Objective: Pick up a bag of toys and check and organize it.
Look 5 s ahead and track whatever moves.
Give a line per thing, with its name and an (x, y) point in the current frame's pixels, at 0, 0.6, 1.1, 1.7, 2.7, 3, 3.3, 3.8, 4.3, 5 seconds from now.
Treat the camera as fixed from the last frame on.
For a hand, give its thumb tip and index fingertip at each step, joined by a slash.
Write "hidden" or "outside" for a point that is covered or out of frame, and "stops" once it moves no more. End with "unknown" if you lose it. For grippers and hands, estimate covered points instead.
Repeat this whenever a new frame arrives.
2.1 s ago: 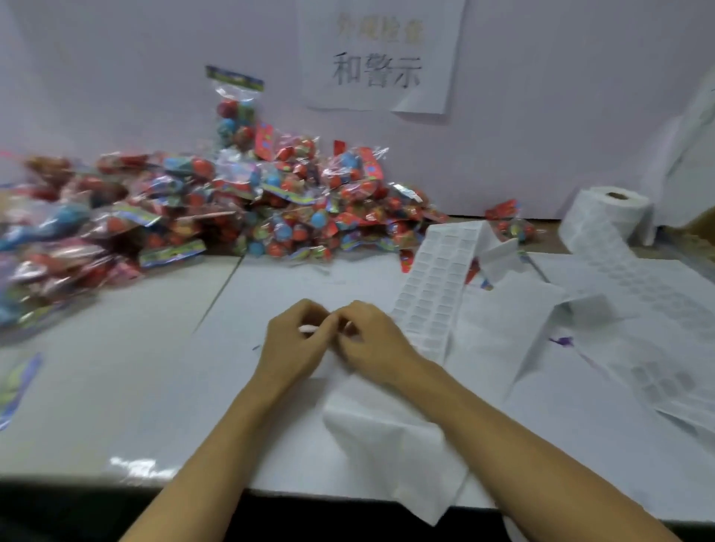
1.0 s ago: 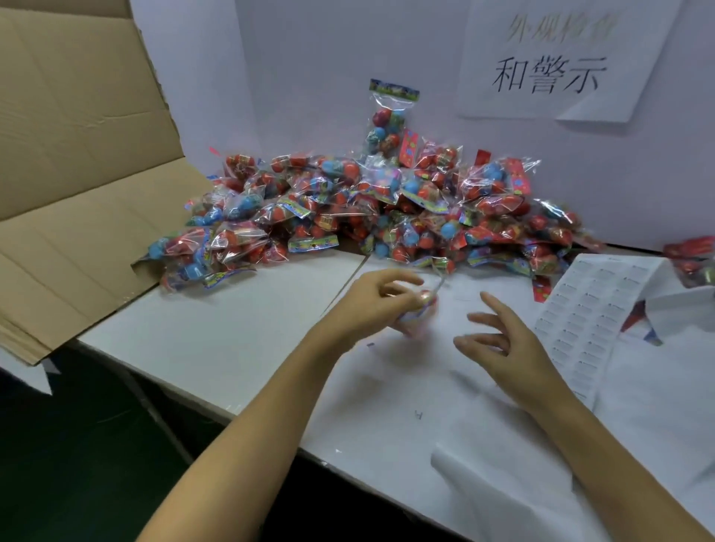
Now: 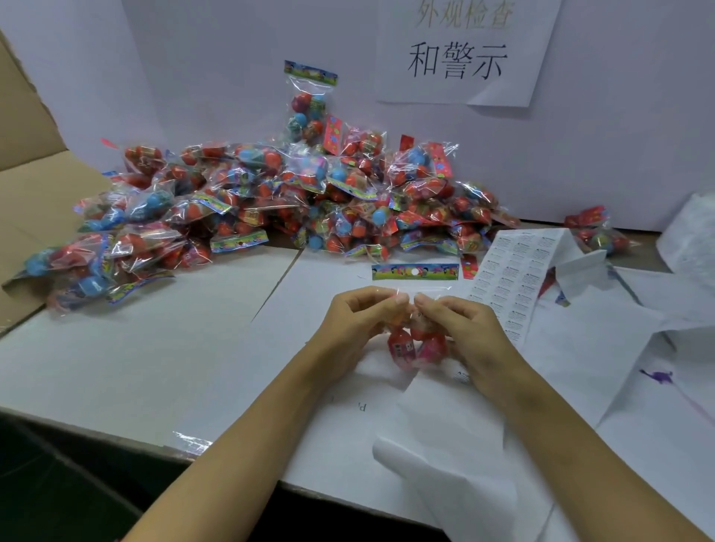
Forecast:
clear bag of red toy eggs: (416, 324) (409, 322) (423, 293) (397, 315) (429, 303) (411, 288) (419, 297) (417, 309) (406, 310) (416, 312)
left hand: (408, 297)/(413, 300) (402, 295)/(407, 300) (419, 333)/(418, 314) (391, 280)/(399, 291) (410, 302)/(414, 292) (396, 286)/(401, 278) (396, 283)/(405, 283) (404, 300)/(400, 292) (405, 295)/(393, 298) (407, 306)/(400, 286)
right hand: (414, 298)/(409, 313) (410, 306)/(407, 313) (433, 280)/(419, 290) (403, 318)/(402, 332) (433, 284)/(424, 295) (430, 293)/(431, 287) (432, 287)/(434, 294) (424, 294)/(414, 297) (424, 297)/(421, 290) (429, 290)/(422, 289)

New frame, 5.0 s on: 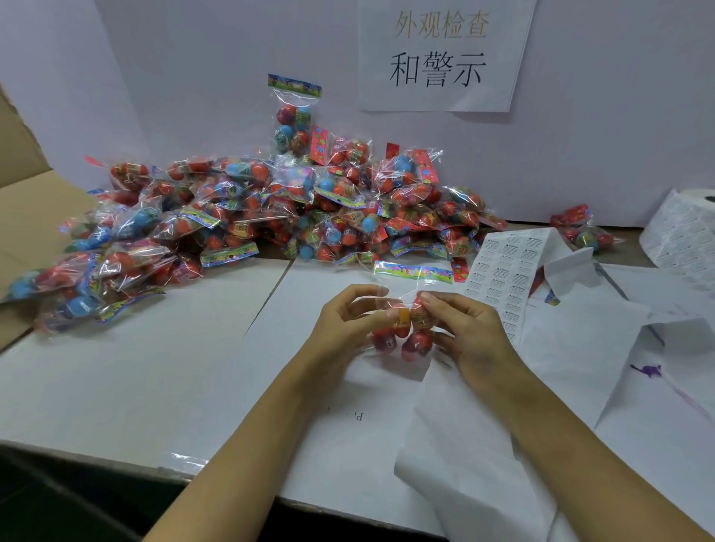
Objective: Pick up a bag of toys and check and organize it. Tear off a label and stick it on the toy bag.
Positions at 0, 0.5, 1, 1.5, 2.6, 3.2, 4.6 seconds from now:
clear bag of red toy eggs: (407, 320) (379, 317) (373, 318) stops
small white label: hidden hidden hidden hidden (405, 323) (412, 329) (471, 258)
long white strip of labels: (495, 296) (495, 296) (495, 296) (503, 283) (458, 282) (460, 283) (499, 289)
left hand: (399, 313)/(391, 292) (373, 306)/(353, 277) (406, 316)/(387, 326) (430, 382)/(412, 369) (392, 325)/(400, 325) (399, 335)/(406, 336) (372, 309)/(342, 292)
right hand: (420, 295)/(413, 295) (437, 288)/(432, 289) (442, 289)/(434, 294) (442, 300)/(433, 292) (403, 330)/(408, 316) (413, 330)/(412, 331) (450, 285)/(461, 266)

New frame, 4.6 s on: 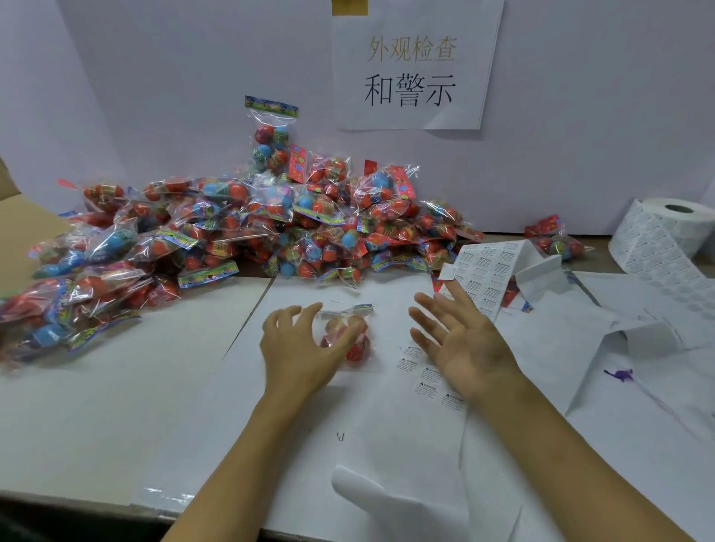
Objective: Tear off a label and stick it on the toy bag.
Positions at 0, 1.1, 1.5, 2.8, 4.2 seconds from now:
clear bag of red toy eggs: (347, 336) (372, 302) (370, 295) (381, 345) (356, 310)
small white label: (447, 272) (457, 270) (453, 260) (437, 282) (381, 334)
left hand: (353, 325)/(323, 309) (368, 332)/(356, 300) (354, 336)/(361, 303) (384, 325)/(381, 330) (364, 317)/(373, 313)
right hand: (428, 299)/(439, 279) (389, 333)/(452, 265) (404, 328)/(447, 256) (399, 316)/(434, 284) (386, 328)/(388, 335)

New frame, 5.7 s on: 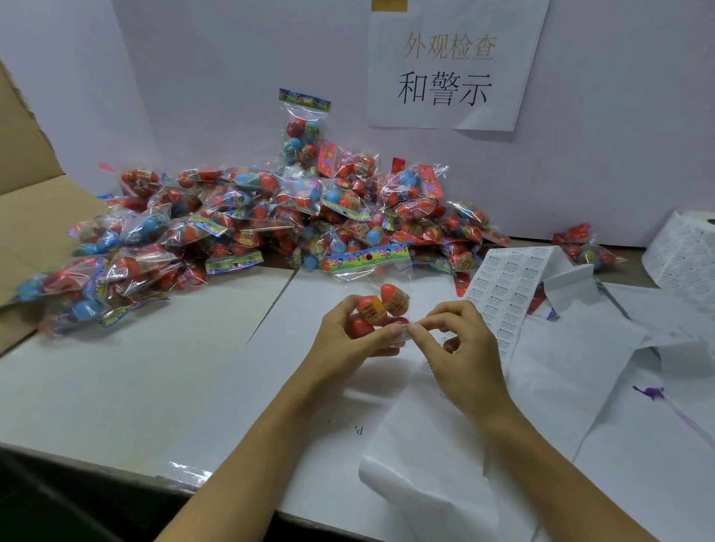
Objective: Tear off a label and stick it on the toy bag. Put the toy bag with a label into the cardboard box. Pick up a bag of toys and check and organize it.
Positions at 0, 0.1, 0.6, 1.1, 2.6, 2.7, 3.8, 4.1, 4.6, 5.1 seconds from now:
clear bag of red toy eggs: (377, 303) (377, 304) (379, 304) (378, 303) (393, 316) (411, 299) hidden hidden hidden hidden
small white label: (403, 332) (404, 333) (399, 331) (401, 329) (411, 345) (427, 334) hidden hidden hidden hidden
left hand: (402, 324)/(391, 303) (403, 323)/(393, 303) (402, 321)/(395, 302) (397, 317)/(392, 302) (411, 343)/(405, 317) (415, 339)/(403, 312) (409, 359)/(405, 352) (401, 357)/(402, 363) (360, 324)/(361, 327) (145, 280)/(75, 235)
right hand: (409, 326)/(414, 328) (412, 326)/(415, 329) (409, 318)/(413, 321) (410, 323)/(407, 317) (407, 330)/(411, 314) (430, 311)/(431, 302) outside (422, 338)/(425, 341) (392, 344)/(389, 348) (392, 343)/(390, 349)

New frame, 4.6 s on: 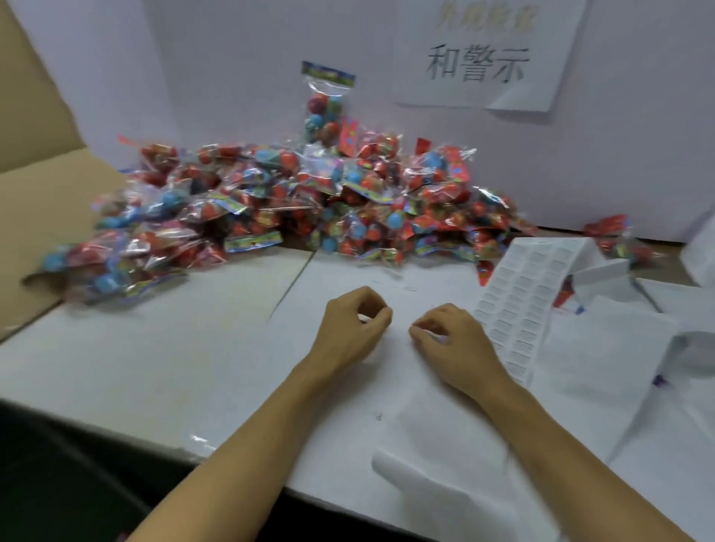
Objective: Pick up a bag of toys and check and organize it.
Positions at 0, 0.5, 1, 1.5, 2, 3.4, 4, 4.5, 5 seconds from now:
clear bag of blue, green and red toy eggs: hidden hidden (281, 246) (397, 243) (427, 314) (436, 329) (437, 324) (443, 310) (429, 298)
clear bag of green, red and blue toy eggs: hidden hidden (216, 233) (258, 281) stops
clear bag of blue and red toy eggs: hidden hidden hidden (310, 283) (317, 300) stops
clear bag of mostly blue toy eggs: hidden hidden (176, 225) (168, 257) stops
left hand: (381, 310)/(381, 313) (167, 255)/(98, 207) (283, 273)/(258, 248) (388, 214)/(404, 203) (412, 270)/(425, 284) (432, 299)/(431, 311) (427, 294)/(432, 305) (428, 303)/(428, 303) (424, 292)/(413, 291)
right hand: (412, 332)/(410, 335) (412, 330)/(411, 337) (412, 326)/(413, 333) (433, 304)/(428, 311) (440, 293)/(433, 295) (439, 298)/(432, 305) (439, 298)/(436, 311) (455, 284)/(441, 293) (453, 289)/(459, 298)

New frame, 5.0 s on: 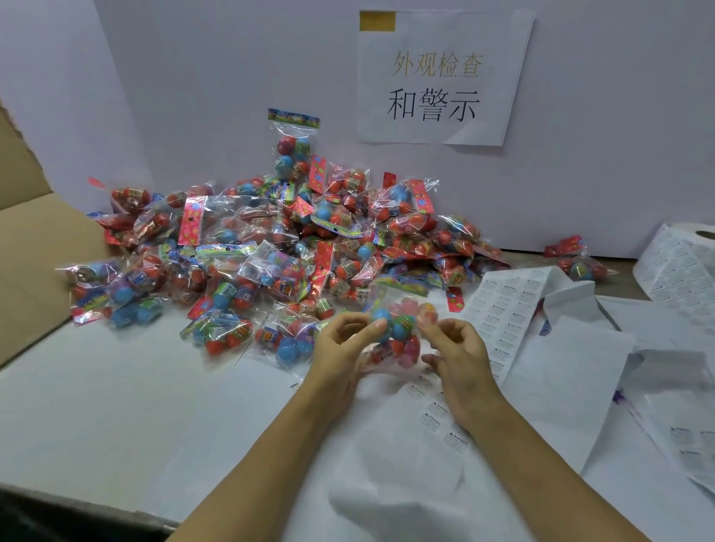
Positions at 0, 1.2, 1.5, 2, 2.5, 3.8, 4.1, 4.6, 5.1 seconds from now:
clear bag of blue, green and red toy eggs: (395, 330) (397, 345) (398, 343) (397, 337) (385, 325) (402, 304) (404, 302) (401, 299) (382, 323)
left hand: (390, 325)/(380, 324) (391, 335)/(388, 333) (390, 329)/(392, 329) (387, 324)/(394, 329) (370, 309)/(382, 316) (403, 345)/(398, 340) (386, 340)/(388, 338) (373, 338)/(388, 328) (363, 303)/(388, 318)
right hand: (417, 320)/(426, 327) (408, 325)/(398, 320) (413, 323)/(399, 323) (415, 318)/(400, 321) (406, 332)/(410, 330) (406, 333)/(407, 352) (414, 332)/(403, 353) (428, 313)/(403, 337) (408, 333)/(382, 357)

